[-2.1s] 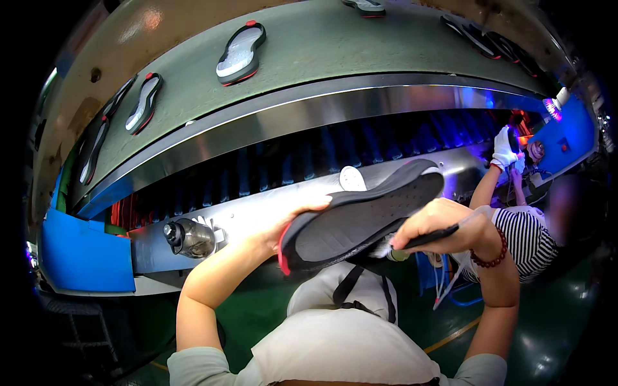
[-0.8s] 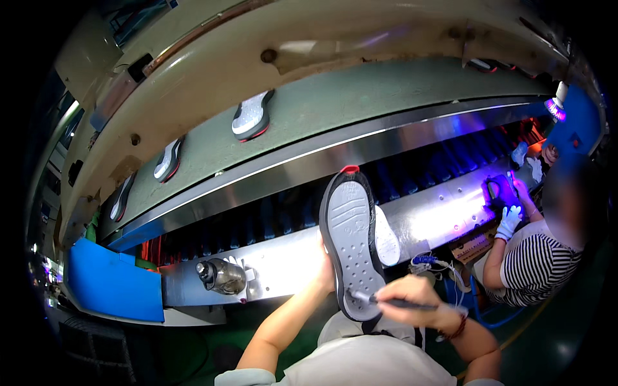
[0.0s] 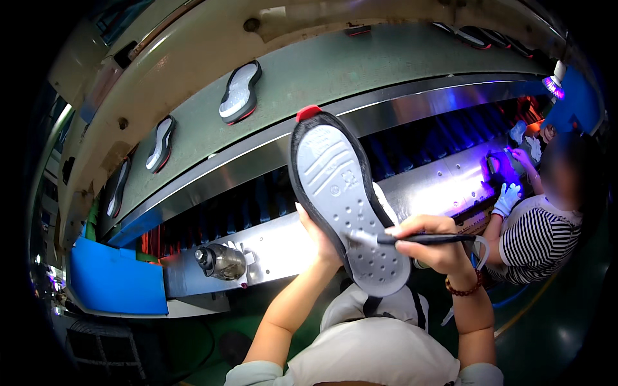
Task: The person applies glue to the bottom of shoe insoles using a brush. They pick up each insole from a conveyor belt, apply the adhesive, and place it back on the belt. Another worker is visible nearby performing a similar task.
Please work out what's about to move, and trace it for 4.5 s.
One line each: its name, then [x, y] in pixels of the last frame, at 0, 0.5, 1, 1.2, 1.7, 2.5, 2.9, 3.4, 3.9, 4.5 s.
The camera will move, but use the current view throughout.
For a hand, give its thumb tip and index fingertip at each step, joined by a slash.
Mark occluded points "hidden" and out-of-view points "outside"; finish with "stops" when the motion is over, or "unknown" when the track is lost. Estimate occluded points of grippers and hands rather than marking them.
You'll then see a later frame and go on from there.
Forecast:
black-handled glue brush: [406, 238] [409, 277] [411, 256] [415, 243] [409, 252] [422, 259] [433, 262] [436, 252] [428, 238] [376, 238]
gray and black sole with red tip: [348, 203] [327, 189] [328, 175] [334, 170] [388, 179] [377, 234] [368, 238] [362, 238] [365, 234] [366, 220]
left hand: [294, 206]/[340, 188] [271, 195]/[329, 160] [268, 187]/[318, 159] [277, 179]/[325, 158] [331, 209]/[356, 199] [353, 225]/[361, 227] [334, 234]/[342, 232] [312, 237]/[321, 238] [319, 232]/[334, 236] [330, 222]/[356, 228]
right hand: [398, 257]/[393, 246] [406, 279]/[404, 272] [407, 266]/[403, 253] [418, 256]/[414, 244] [403, 270]/[395, 258] [420, 268]/[411, 263] [431, 267]/[423, 262] [433, 260]/[427, 252] [423, 251]/[412, 240] [370, 244]/[376, 231]

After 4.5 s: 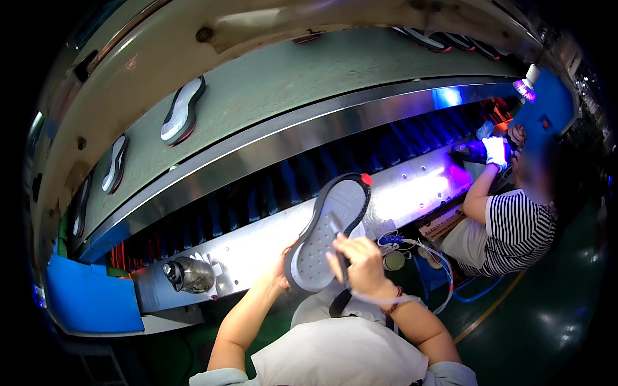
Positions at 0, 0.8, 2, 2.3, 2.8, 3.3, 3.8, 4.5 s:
black-handled glue brush: [340, 249] [426, 264] [355, 272] [364, 280] [381, 257] [400, 236] [424, 234] [407, 228]
gray and black sole with red tip: [328, 232] [392, 69] stops
gray and black sole with red tip: [423, 39] [423, 39] [423, 39] hidden hidden hidden hidden [419, 108]
left hand: [292, 234]/[319, 239] [341, 71]/[362, 78] outside [364, 228]/[371, 205] [408, 107]/[402, 98] [435, 87]/[433, 71] [439, 76]/[436, 63] [386, 128]/[384, 118]
right hand: [335, 255]/[339, 243] [438, 264]/[431, 261] [361, 269]/[355, 266] [374, 278]/[368, 274] [390, 256]/[382, 252] [407, 235]/[401, 233] [423, 228]/[419, 226] [405, 230]/[403, 223]

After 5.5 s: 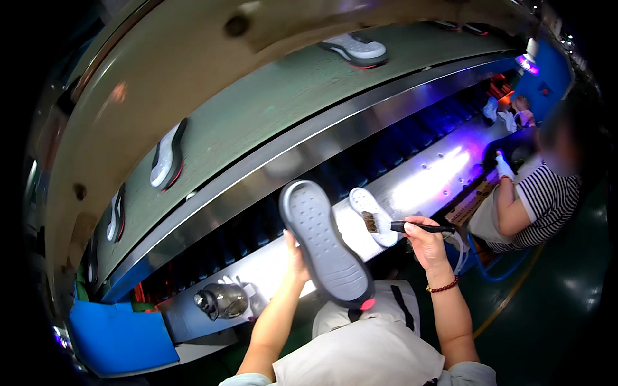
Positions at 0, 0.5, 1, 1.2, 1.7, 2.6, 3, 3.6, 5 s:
black-handled glue brush: [408, 227] [360, 215] [391, 276] [392, 210] [416, 256] [433, 256] [429, 239] [437, 244] [432, 231]
gray and black sole with red tip: [326, 245] [350, 261] [334, 243] [375, 246] [363, 226] [347, 195] [380, 170] [387, 171] [408, 202]
left hand: [282, 231]/[324, 223] [302, 238]/[342, 225] [284, 231]/[320, 212] [313, 224]/[357, 205] [298, 218]/[333, 194] [273, 188]/[312, 162] [304, 240]/[351, 191] [314, 224]/[360, 192] [377, 205]/[387, 204]
right hand: [407, 227]/[406, 219] [352, 219]/[351, 213] [383, 283]/[379, 275] [386, 226]/[382, 218] [411, 257]/[402, 246] [434, 266]/[427, 254] [433, 242]/[428, 233] [439, 255]/[436, 246] [431, 240]/[422, 238]

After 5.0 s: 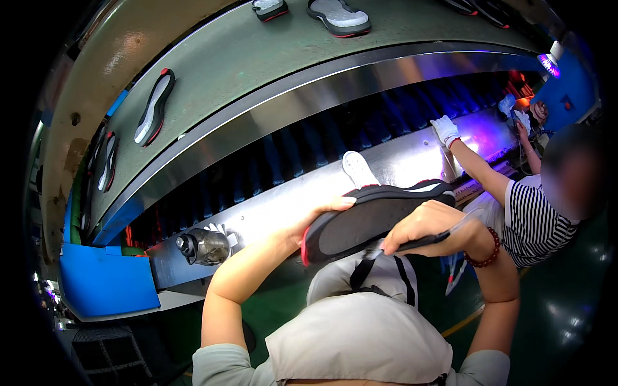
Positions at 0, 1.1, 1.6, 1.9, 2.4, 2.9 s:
black-handled glue brush: [406, 244] [404, 182] [388, 258] [391, 187] [410, 209] [417, 240]
gray and black sole with red tip: [375, 220] [357, 203] [340, 194] [363, 193] [335, 159] [321, 151]
left hand: [351, 201]/[367, 196] [320, 169]/[368, 175] [300, 167]/[345, 166] [319, 160]/[367, 163] [277, 145]/[354, 129] [259, 140]/[337, 108]
right hand: [402, 253]/[393, 249] [398, 183]/[396, 173] [378, 257]/[375, 248] [385, 194]/[382, 183] [401, 230]/[398, 216] [410, 247]/[410, 237]

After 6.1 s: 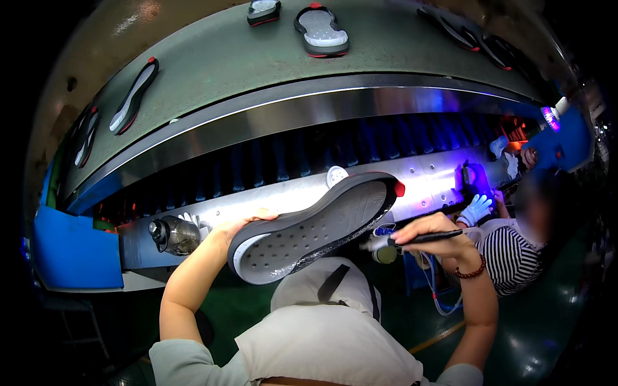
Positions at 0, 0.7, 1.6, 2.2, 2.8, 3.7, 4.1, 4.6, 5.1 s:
black-handled glue brush: [410, 239] [348, 208] [348, 220] [401, 195] [394, 219] [376, 215] [407, 218] [406, 244] [394, 240]
gray and black sole with red tip: [315, 228] [338, 206] [332, 207] hidden hidden [330, 211] [312, 216] [308, 216] [305, 216]
left hand: [275, 211]/[287, 217] [320, 202]/[334, 214] [314, 200]/[335, 208] unknown
right hand: [405, 248]/[397, 240] [329, 206]/[336, 220] [343, 225]/[346, 211] [405, 189]/[394, 187] [418, 212]/[397, 212] [371, 210]/[372, 207] [416, 217]/[407, 215] [417, 243]/[410, 240] [403, 239]/[397, 236]

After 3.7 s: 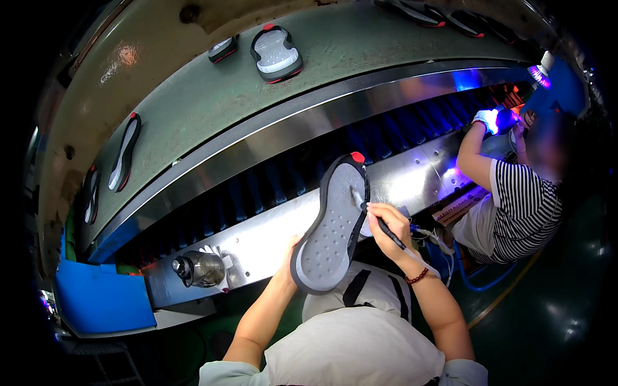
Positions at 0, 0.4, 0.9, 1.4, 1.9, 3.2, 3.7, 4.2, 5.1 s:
black-handled glue brush: [377, 219] [410, 215] [417, 241] [405, 239] [405, 257] [430, 206] [429, 204] [432, 204] [402, 226]
gray and black sole with red tip: [332, 224] [317, 231] [314, 232] [312, 232] [353, 167] hidden hidden hidden hidden
gray and black sole with red tip: [411, 13] [411, 13] [411, 13] [411, 13] [411, 13] hidden hidden [462, 45] [328, 118]
left hand: [301, 233]/[322, 231] [297, 229]/[323, 228] [292, 235]/[318, 233] [275, 249]/[305, 252] [276, 190]/[316, 194] [361, 11]/[361, 20] [404, 25]/[396, 25] [439, 52]/[433, 50] [301, 177]/[307, 160]
right hand: [371, 215]/[371, 212] [420, 212]/[411, 212] [429, 238]/[420, 236] [413, 236]/[407, 234] [413, 254]/[409, 251] [438, 206]/[432, 204] [436, 204]/[430, 202] [434, 205]/[428, 203] [412, 224]/[406, 219]

